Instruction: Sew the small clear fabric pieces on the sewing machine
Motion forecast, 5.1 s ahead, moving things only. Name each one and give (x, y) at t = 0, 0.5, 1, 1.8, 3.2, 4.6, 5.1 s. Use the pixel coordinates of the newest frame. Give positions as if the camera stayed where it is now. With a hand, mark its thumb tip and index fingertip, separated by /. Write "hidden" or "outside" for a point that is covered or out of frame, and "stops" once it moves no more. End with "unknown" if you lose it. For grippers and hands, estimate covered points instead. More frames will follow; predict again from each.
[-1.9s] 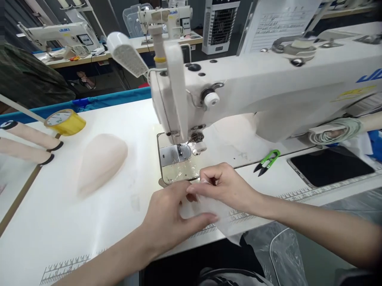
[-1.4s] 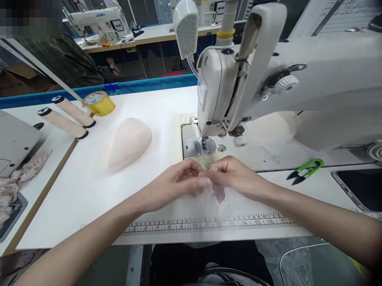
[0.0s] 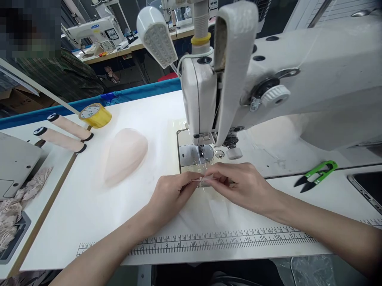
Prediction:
sheer translucent fabric piece: (204, 199) (204, 198) (204, 196) (206, 194) (209, 174) (204, 167) (206, 173)
left hand: (195, 179)/(202, 178) (197, 180)/(201, 177) (200, 182)/(196, 184) (203, 188)/(204, 192) (206, 182)/(210, 167) (203, 174)/(204, 159) (197, 203)/(194, 194)
right hand: (209, 179)/(206, 181) (210, 180)/(203, 179) (211, 182)/(204, 182) (212, 184)/(212, 190) (220, 165)/(209, 160) (219, 160)/(209, 153) (226, 190)/(229, 195)

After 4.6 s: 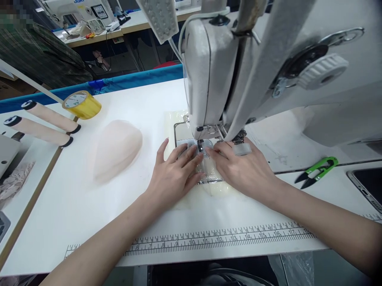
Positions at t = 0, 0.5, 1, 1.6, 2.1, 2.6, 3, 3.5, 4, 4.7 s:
sheer translucent fabric piece: (204, 163) (206, 169) (208, 162) (202, 160) (203, 154) stops
left hand: (203, 170)/(204, 155) (196, 201)/(193, 192) (191, 170)/(204, 158) (190, 161)/(197, 163) (192, 155)/(192, 151) (194, 155)/(191, 151) (197, 156)/(190, 160) (197, 154)/(189, 157) (194, 154)/(189, 154) (200, 153)/(184, 161)
right hand: (220, 156)/(210, 148) (228, 187)/(230, 193) (231, 158)/(216, 161) (222, 150)/(210, 152) (225, 147)/(211, 147) (219, 144)/(213, 149) (224, 150)/(214, 149) (223, 150)/(213, 148) (221, 148)/(217, 150) (224, 151)/(216, 149)

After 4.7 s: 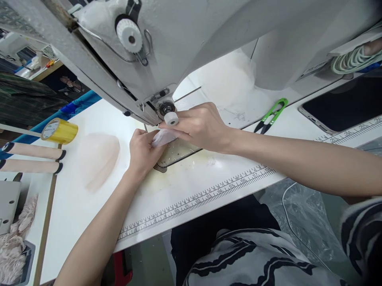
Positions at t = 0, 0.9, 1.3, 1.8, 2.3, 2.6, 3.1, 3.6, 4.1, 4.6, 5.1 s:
sheer translucent fabric piece: (164, 137) (176, 153) (174, 150) (170, 145) (167, 138) (169, 140) (169, 138) (167, 134) stops
left hand: (166, 137)/(153, 149) (172, 158)/(173, 160) (171, 165)/(178, 154) (170, 161)/(176, 148) (165, 150)/(171, 137) (165, 146)/(172, 140) (169, 158)/(175, 147) (166, 151)/(172, 139) (165, 150)/(170, 140) (162, 147)/(169, 137) (161, 144)/(168, 135)
right hand: (159, 126)/(174, 128) (180, 144)/(188, 153) (185, 150)/(187, 161) (182, 144)/(180, 153) (176, 134)/(175, 139) (174, 133)/(173, 136) (181, 141)/(178, 150) (180, 136)/(176, 143) (180, 137)/(175, 142) (180, 135)/(175, 141) (182, 133)/(173, 138)

